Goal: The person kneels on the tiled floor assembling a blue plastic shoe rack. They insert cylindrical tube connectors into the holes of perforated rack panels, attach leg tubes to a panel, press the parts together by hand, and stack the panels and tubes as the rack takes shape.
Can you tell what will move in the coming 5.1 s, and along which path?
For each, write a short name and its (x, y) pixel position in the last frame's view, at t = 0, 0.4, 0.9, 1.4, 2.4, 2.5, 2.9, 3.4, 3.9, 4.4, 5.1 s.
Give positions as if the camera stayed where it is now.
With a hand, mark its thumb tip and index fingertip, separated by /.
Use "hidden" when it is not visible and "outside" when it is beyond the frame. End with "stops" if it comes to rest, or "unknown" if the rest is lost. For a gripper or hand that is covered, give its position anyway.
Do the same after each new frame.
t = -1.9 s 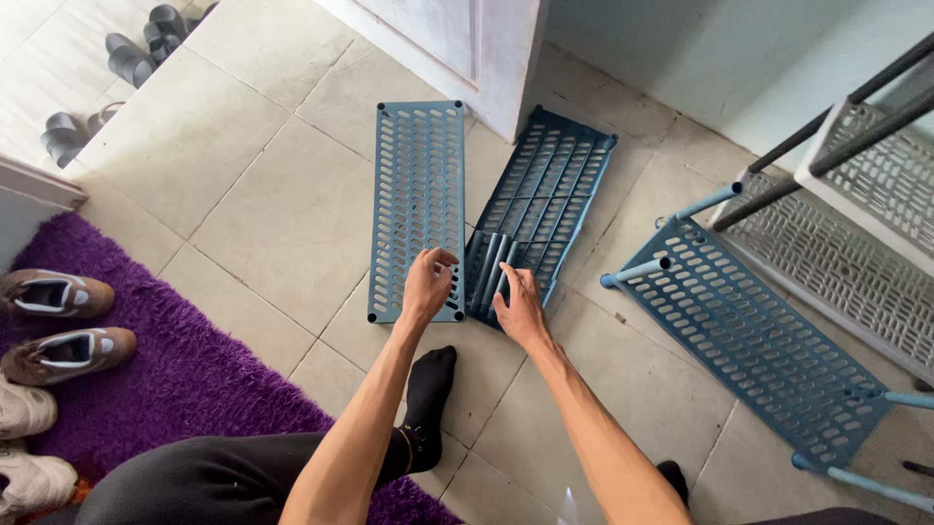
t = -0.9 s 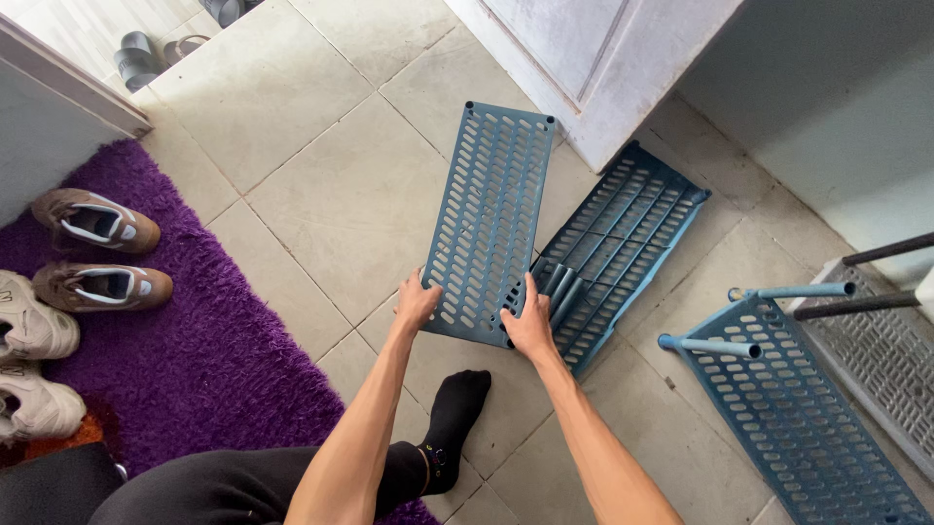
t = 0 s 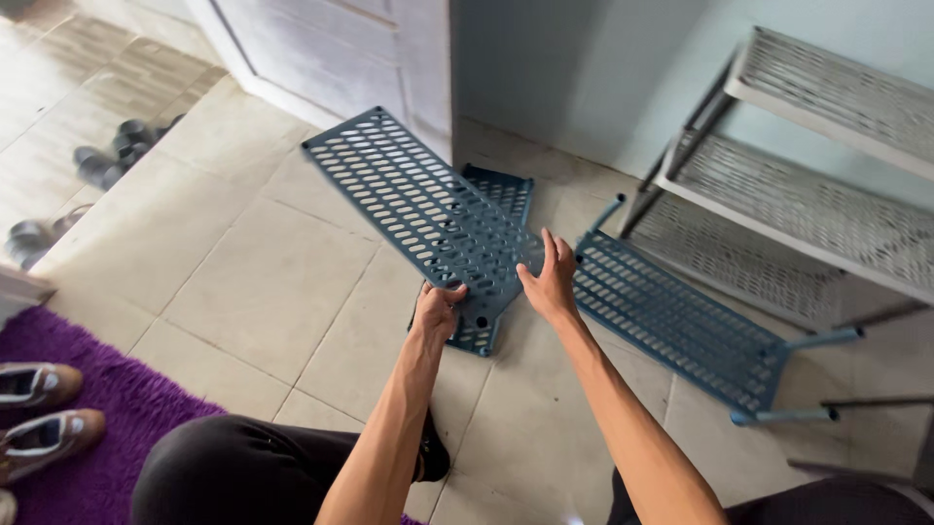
blue perforated shelf panel: (423, 211) (504, 190) (599, 219) (687, 251) (724, 277) (717, 272) (711, 269) (672, 254) (632, 245) (688, 257) (697, 258)
blue rack base with upright leg tubes: (676, 324) (676, 324) (676, 324) (676, 324) (676, 324) (676, 324) (661, 327) (637, 325) (623, 320) (640, 328) (640, 328)
left hand: (462, 293)/(450, 275) (562, 293)/(545, 268) (619, 302)/(611, 281) (653, 297)/(650, 285) (617, 308)/(618, 284) (591, 290)/(588, 267) (593, 282)/(589, 261) (566, 273)/(568, 263) (556, 280)/(541, 252) (651, 298)/(645, 276) (672, 298)/(665, 274)
right hand: (520, 268)/(546, 231) (610, 278)/(628, 258) (731, 299)/(736, 279) (814, 346)/(798, 344) (840, 397)/(820, 382) (835, 392)/(815, 378) (831, 387)/(806, 370) (798, 363)/(775, 350) (758, 340)/(738, 330) (811, 378)/(789, 364) (807, 376)/(790, 377)

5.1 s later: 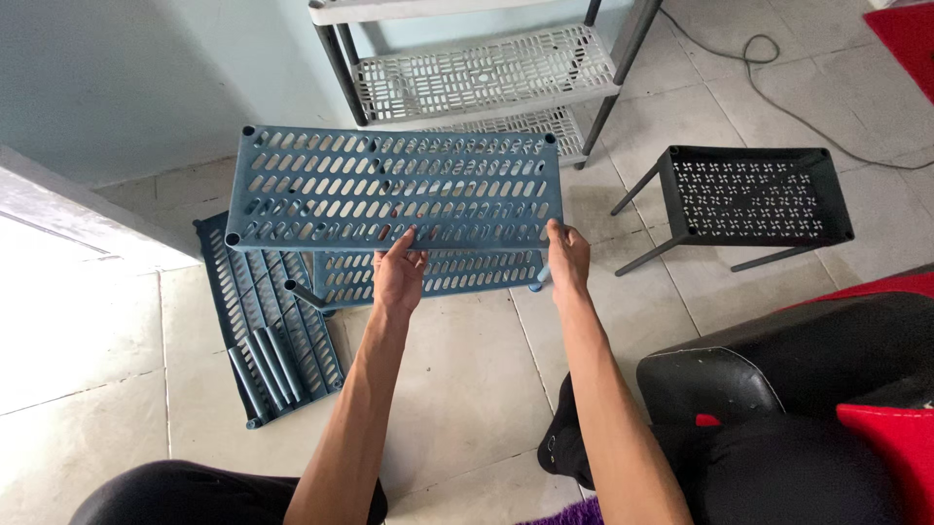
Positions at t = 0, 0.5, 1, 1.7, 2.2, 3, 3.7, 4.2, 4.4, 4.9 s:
blue perforated shelf panel: (397, 188) (421, 190) (404, 201) (409, 201) (421, 212) (419, 217) (416, 217) (422, 221) (421, 217) (420, 213)
left hand: (410, 234)/(394, 216) (423, 256)/(435, 262) (441, 249)/(427, 216) (453, 244)/(431, 220) (463, 244)/(440, 223) (468, 243)/(446, 226) (464, 242)/(442, 223) (483, 248)/(463, 211) (502, 235)/(489, 197) (487, 170)/(481, 132)
right hand: (552, 220)/(547, 227) (563, 216)/(554, 216) (563, 218)/(549, 219) (565, 217)/(552, 216) (574, 212)/(559, 212) (573, 217)/(557, 218) (571, 216)/(555, 215) (566, 215)/(564, 212) (556, 206)/(571, 190) (523, 173)/(533, 131)

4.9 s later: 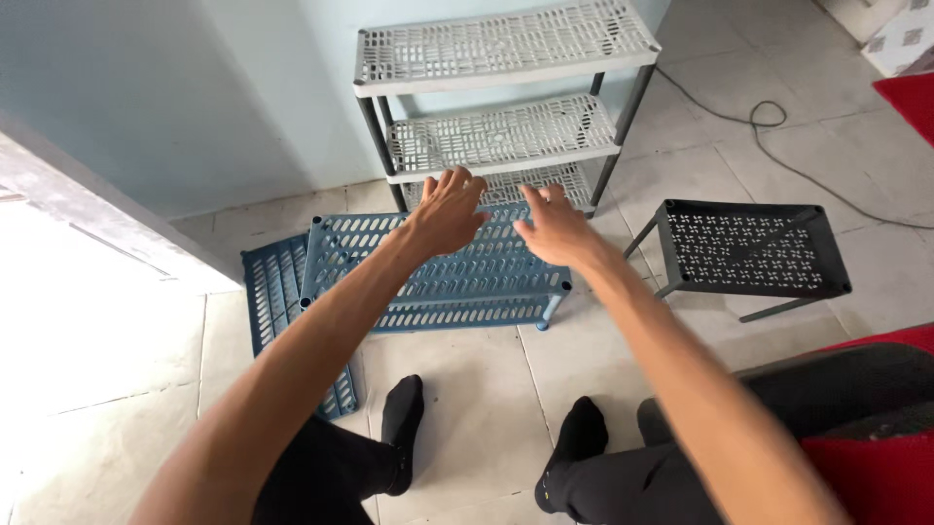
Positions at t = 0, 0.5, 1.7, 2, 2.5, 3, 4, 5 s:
blue perforated shelf panel: (438, 255) (438, 255) (412, 268) (412, 268) (411, 267) (412, 264) (415, 265) (423, 254)
left hand: (485, 218)/(481, 187) (501, 212)/(497, 195) (506, 204)/(501, 213) (504, 206)/(500, 213) (505, 205)/(497, 217) (505, 204)/(496, 216) (505, 206)/(496, 217) (514, 219)/(512, 196)
right hand: (517, 221)/(527, 186) (549, 203)/(553, 184) (537, 200)/(540, 215) (537, 200)/(536, 211) (538, 203)/(531, 215) (541, 200)/(530, 218) (536, 200)/(529, 218) (551, 218)/(560, 222)

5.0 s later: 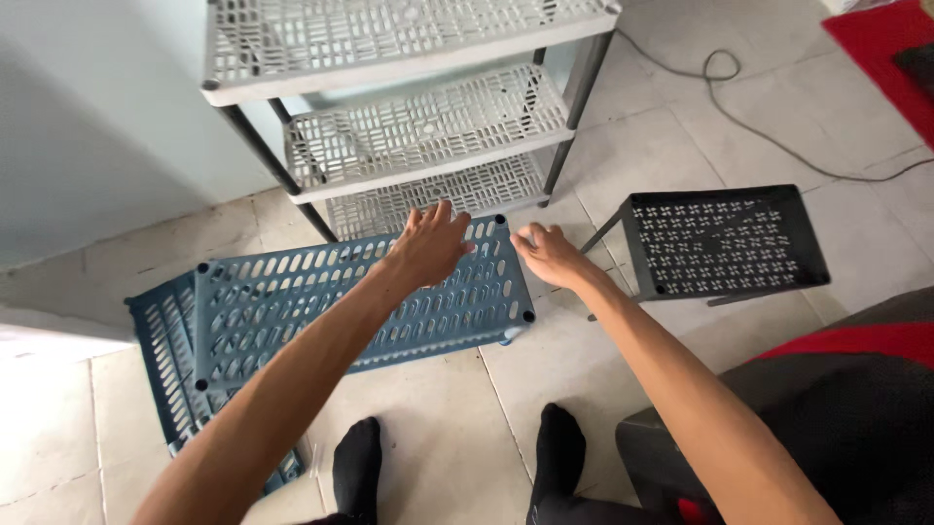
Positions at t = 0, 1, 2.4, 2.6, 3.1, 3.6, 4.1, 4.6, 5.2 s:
left hand: (471, 244)/(465, 214) (498, 346)/(508, 310) (467, 341)/(493, 317) (465, 342)/(492, 318) (469, 342)/(492, 319) (467, 342)/(491, 319) (468, 343)/(491, 320) (468, 343)/(489, 320) (448, 351)/(465, 319)
right hand: (514, 233)/(524, 231) (555, 305)/(541, 293) (531, 303)/(513, 309) (529, 303)/(513, 311) (530, 302)/(511, 311) (529, 302)/(513, 311) (529, 298)/(516, 301) (528, 302)/(514, 306) (506, 307)/(533, 298)

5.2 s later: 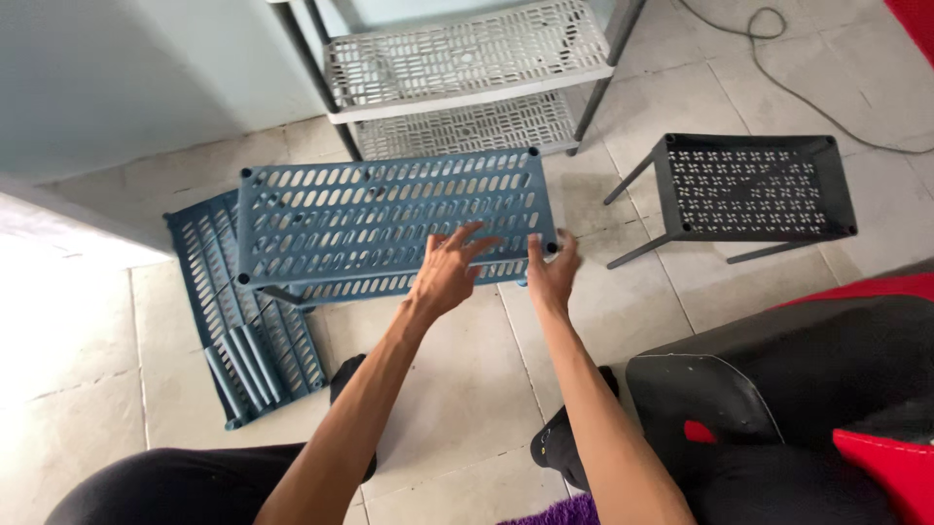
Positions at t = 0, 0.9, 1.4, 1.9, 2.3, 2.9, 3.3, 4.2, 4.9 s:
blue perforated shelf panel: (394, 217) (405, 212) (443, 208) (442, 203) (438, 202) (467, 200) (490, 201) (477, 194) (476, 196)
blue rack base with upright leg tubes: (410, 265) (411, 260) (443, 254) (437, 254) (437, 254) (460, 247) (479, 248) stops
left hand: (475, 273)/(495, 242) (372, 282)/(369, 236) (407, 279)/(413, 243) (295, 262)/(291, 241) (295, 262)/(292, 251) (353, 272)/(345, 261) (384, 281)/(379, 275) (322, 267)/(337, 268) (334, 264)/(350, 268)
right hand: (534, 238)/(559, 234) (433, 258)/(461, 226) (482, 244)/(511, 212) (417, 265)/(421, 231) (365, 281)/(361, 244) (421, 275)/(399, 238) (449, 278)/(426, 238) (374, 284)/(378, 283) (378, 276)/(375, 283)

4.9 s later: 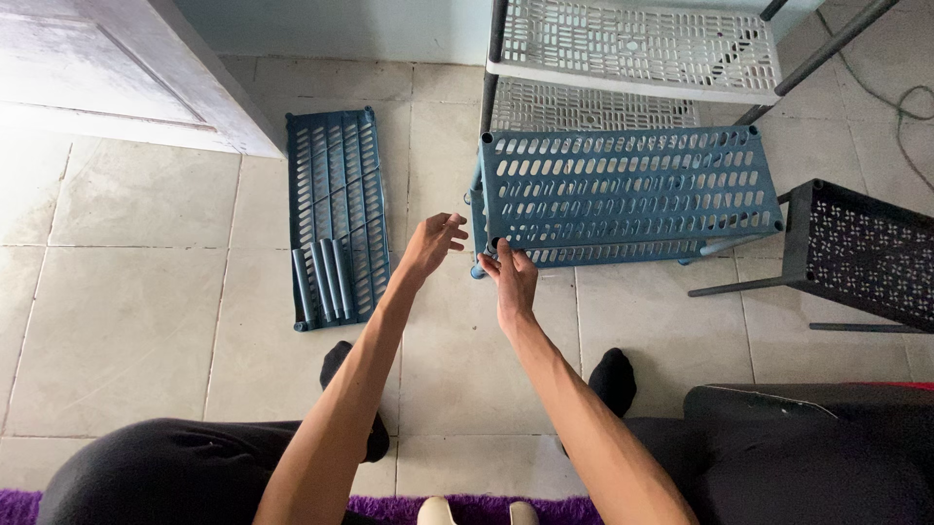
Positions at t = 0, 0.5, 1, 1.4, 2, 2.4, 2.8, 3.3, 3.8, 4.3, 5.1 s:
left hand: (456, 214)/(462, 223) (458, 217)/(463, 227) (452, 213)/(460, 220) (450, 218)/(459, 227) (495, 229)/(489, 235) (499, 232)/(495, 253) (499, 232)/(498, 249) (479, 216)/(473, 224) (463, 158)/(447, 166) (449, 157)/(450, 143) (473, 169)/(480, 151)
right hand: (501, 239)/(490, 244) (500, 240)/(490, 248) (499, 237)/(484, 252) (497, 238)/(484, 248) (563, 238)/(549, 247) (551, 240)/(543, 248) (550, 240)/(585, 244) (540, 253)/(576, 226) (504, 210)/(508, 175) (517, 168)/(519, 145) (485, 144)/(489, 140)

